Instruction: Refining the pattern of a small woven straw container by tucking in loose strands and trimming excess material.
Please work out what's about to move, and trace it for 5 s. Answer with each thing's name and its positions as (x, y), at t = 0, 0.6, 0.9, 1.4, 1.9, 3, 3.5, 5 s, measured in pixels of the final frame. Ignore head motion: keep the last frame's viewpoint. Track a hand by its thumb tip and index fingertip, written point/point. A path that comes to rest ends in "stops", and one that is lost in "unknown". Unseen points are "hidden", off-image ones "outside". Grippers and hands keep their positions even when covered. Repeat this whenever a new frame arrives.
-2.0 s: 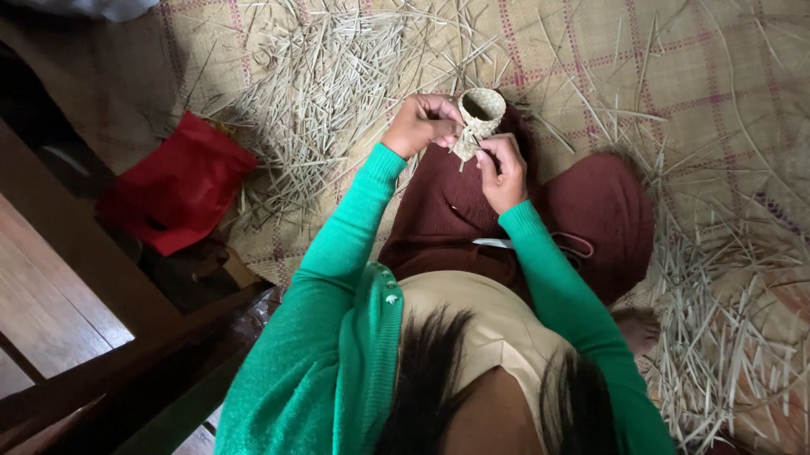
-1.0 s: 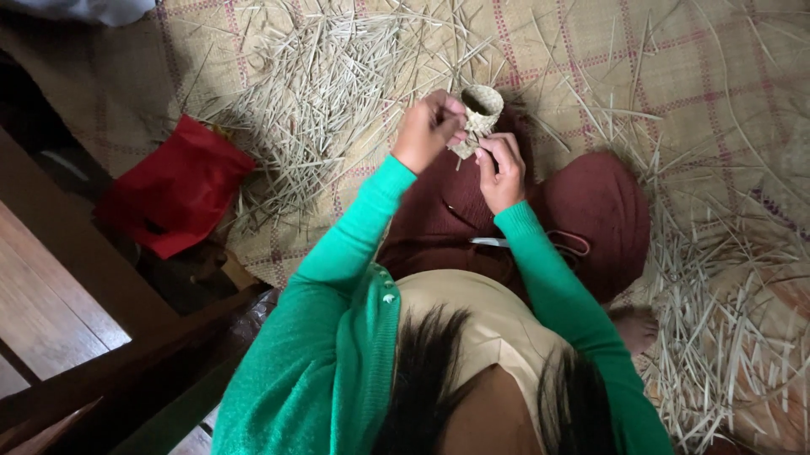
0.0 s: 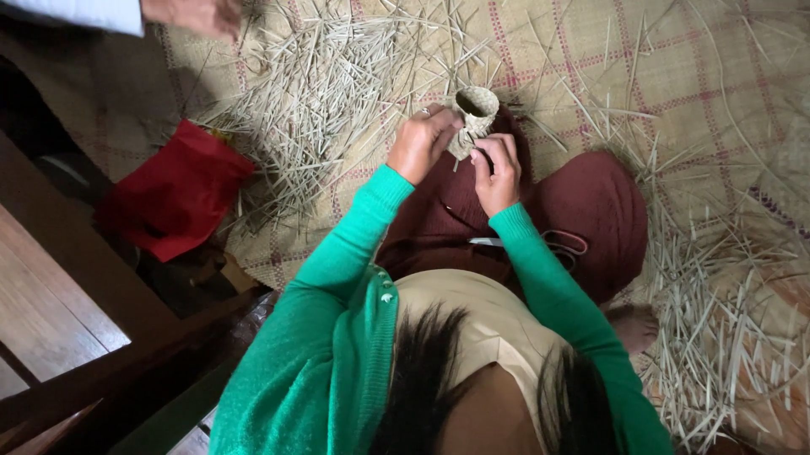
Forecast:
small woven straw container: (473, 119) (473, 120) (475, 120) (482, 118) (478, 117) (465, 120) (478, 119) (506, 85)
small dark-handled awl: (487, 161) (487, 158) (488, 155) (491, 156) (491, 153) hidden (511, 152) (561, 120)
left hand: (458, 129)/(462, 125) (458, 125)/(454, 116) (461, 124)/(465, 105) (477, 122)/(470, 113) (470, 120)/(477, 96) (466, 124)/(461, 111) (468, 108)/(469, 109) (522, 113)/(508, 114)
right hand: (472, 149)/(473, 144) (476, 150)/(474, 141) (479, 150)/(477, 135) (482, 151)/(484, 134) (480, 153)/(484, 134) (481, 154)/(473, 122) (497, 146)/(498, 131) (546, 106)/(544, 107)

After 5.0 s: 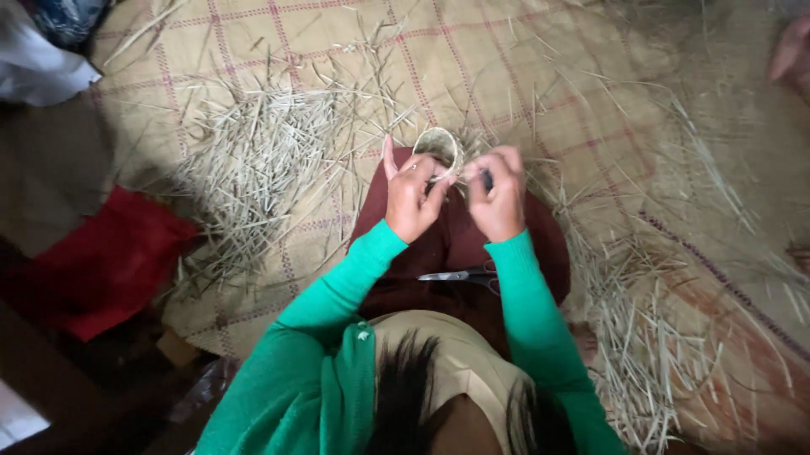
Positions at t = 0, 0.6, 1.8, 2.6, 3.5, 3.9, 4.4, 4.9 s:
small woven straw container: (438, 154) (445, 166) (425, 124) (465, 210) (506, 227) (500, 219) (485, 223) (481, 231)
metal scissors: (466, 277) (466, 277) (489, 268) (422, 268) stops
small dark-handled awl: (486, 179) (496, 236) hidden hidden hidden hidden hidden hidden
left hand: (454, 176)/(443, 177) (420, 146)/(429, 152) (398, 122)/(402, 89) (450, 183)/(488, 179) (505, 205)/(527, 195) (500, 202)/(522, 190) (489, 195)/(512, 187) (478, 203)/(509, 199)
right hand: (472, 169)/(471, 170) (473, 238)/(476, 236) (501, 287)/(512, 276) (546, 237)/(519, 214) (550, 243)/(520, 221) (543, 235)/(514, 214) (518, 225)/(500, 206) (505, 229)/(491, 218)

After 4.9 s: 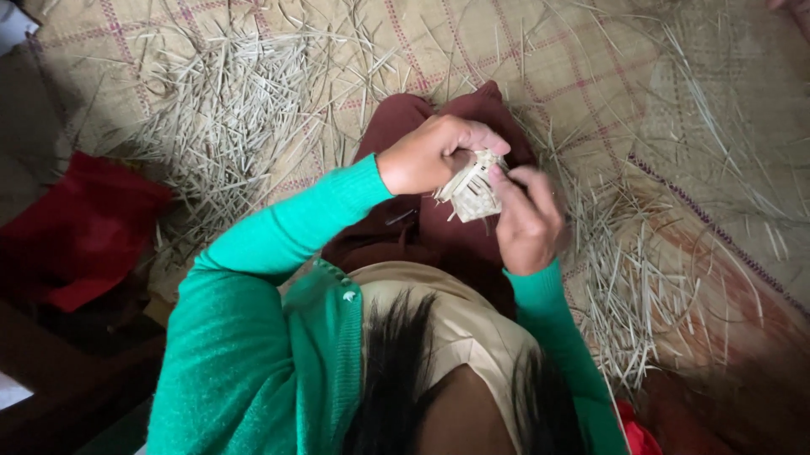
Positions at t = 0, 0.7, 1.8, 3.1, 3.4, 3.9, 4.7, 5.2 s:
small woven straw container: (475, 187) (467, 197) (504, 159) (489, 155) (487, 160) (487, 162) (485, 161) (486, 143)
left hand: (472, 156)/(505, 152) (470, 171)/(502, 165) (502, 158)/(505, 155) (481, 158)/(476, 147) (462, 160)/(465, 153) (467, 164)/(471, 159) (465, 156)/(471, 151) (466, 147)/(476, 138)
right hand: (500, 184)/(485, 172) (505, 188)/(497, 176) (508, 179)/(504, 166) (485, 185)/(486, 169) (490, 184)/(490, 170) (497, 180)/(495, 172) (496, 176)/(494, 172) (496, 160)/(496, 160)

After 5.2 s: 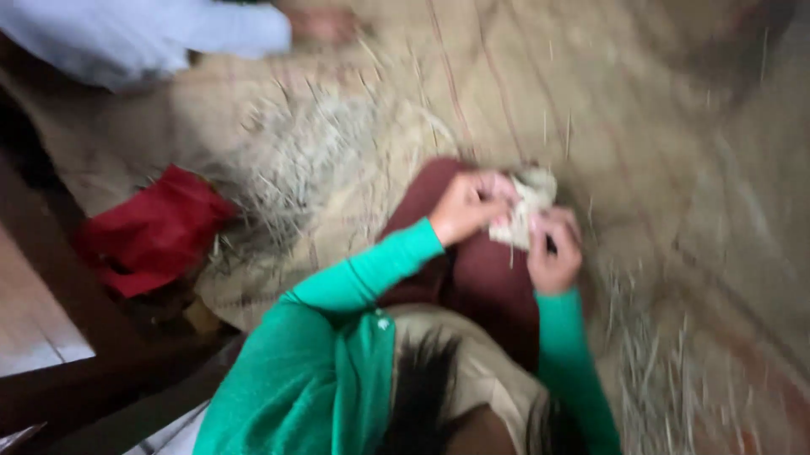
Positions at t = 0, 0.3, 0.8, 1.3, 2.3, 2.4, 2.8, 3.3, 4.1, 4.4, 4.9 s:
small woven straw container: (524, 205) (521, 207) (524, 213) (527, 214) (519, 220) stops
left hand: (505, 207)/(515, 200) (504, 212)/(507, 208) (508, 216)/(506, 211) (501, 222)/(510, 197) (511, 214)/(513, 210) (508, 215)/(513, 207) (526, 222)/(516, 218) (515, 214)/(515, 219) (520, 237)/(506, 227) (523, 238)/(511, 233) (516, 232)/(513, 237)
right hand: (533, 221)/(533, 220) (526, 222)/(524, 218) (529, 230)/(524, 226) (535, 230)/(529, 223) (540, 241)/(525, 222) (542, 244)/(527, 221) (541, 255)/(526, 226) (546, 255)/(538, 230) (528, 234)/(534, 236) (531, 240)/(529, 243) (531, 238)/(534, 244)

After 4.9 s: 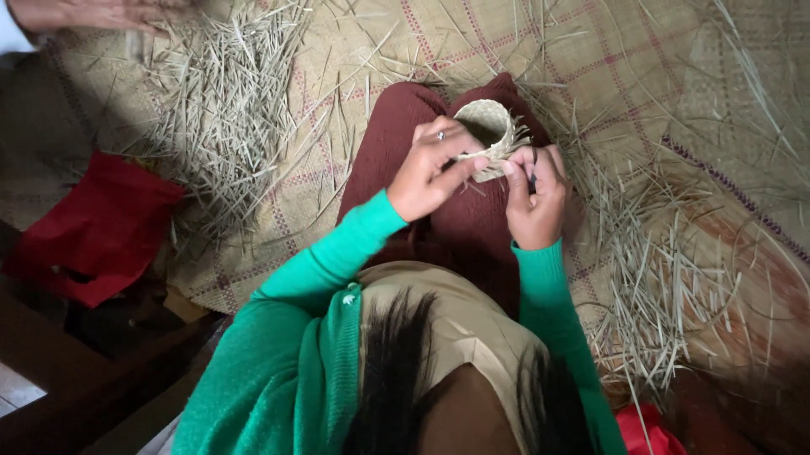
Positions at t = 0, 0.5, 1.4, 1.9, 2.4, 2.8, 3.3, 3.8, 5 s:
small woven straw container: (487, 138) (484, 133) (501, 129) (486, 129) (485, 124) (490, 129) (469, 144) (466, 146) (493, 140)
small dark-handled awl: (532, 174) (531, 165) (543, 154) hidden hidden hidden hidden hidden hidden
left hand: (483, 158)/(481, 165) (476, 150)/(475, 149) (495, 136)/(487, 132) (470, 118)/(468, 134) (478, 133)/(472, 129) (478, 133)/(474, 134) (457, 141)/(459, 134) (460, 147)/(459, 135) (474, 134)/(477, 142)
right hand: (505, 160)/(509, 166) (500, 156)/(506, 160) (516, 145)/(521, 150) (528, 167)/(509, 150) (519, 155)/(499, 135) (511, 154)/(499, 143) (510, 173)/(482, 149) (503, 164)/(487, 151) (526, 157)/(502, 144)

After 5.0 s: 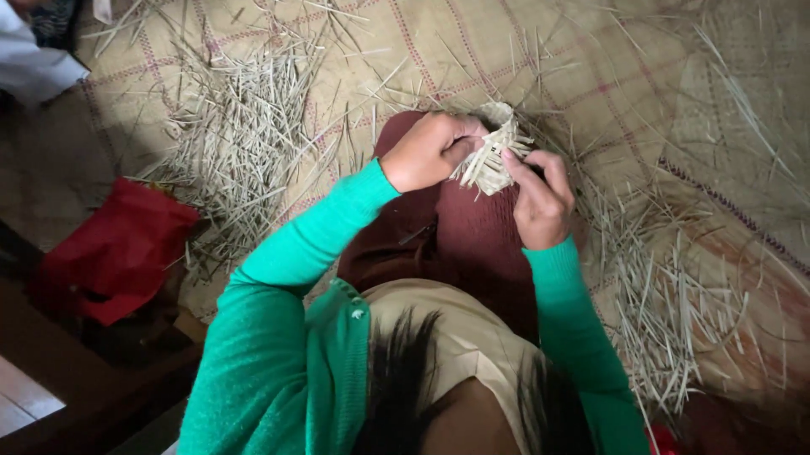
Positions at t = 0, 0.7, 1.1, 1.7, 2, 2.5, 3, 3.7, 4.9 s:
left hand: (475, 145)/(478, 153) (474, 150)/(476, 152) (472, 153)/(476, 160) (478, 148)/(475, 159) (479, 165)/(489, 146) (478, 144)/(495, 143) (489, 147)/(493, 144) (471, 133)/(465, 124) (462, 142)/(470, 138)
right hand: (523, 166)/(501, 153) (521, 168)/(497, 153) (519, 168)/(496, 159) (518, 167)/(503, 159) (514, 166)/(501, 159) (511, 173)/(503, 158) (509, 169)/(498, 157) (502, 172)/(493, 156) (504, 166)/(498, 154)

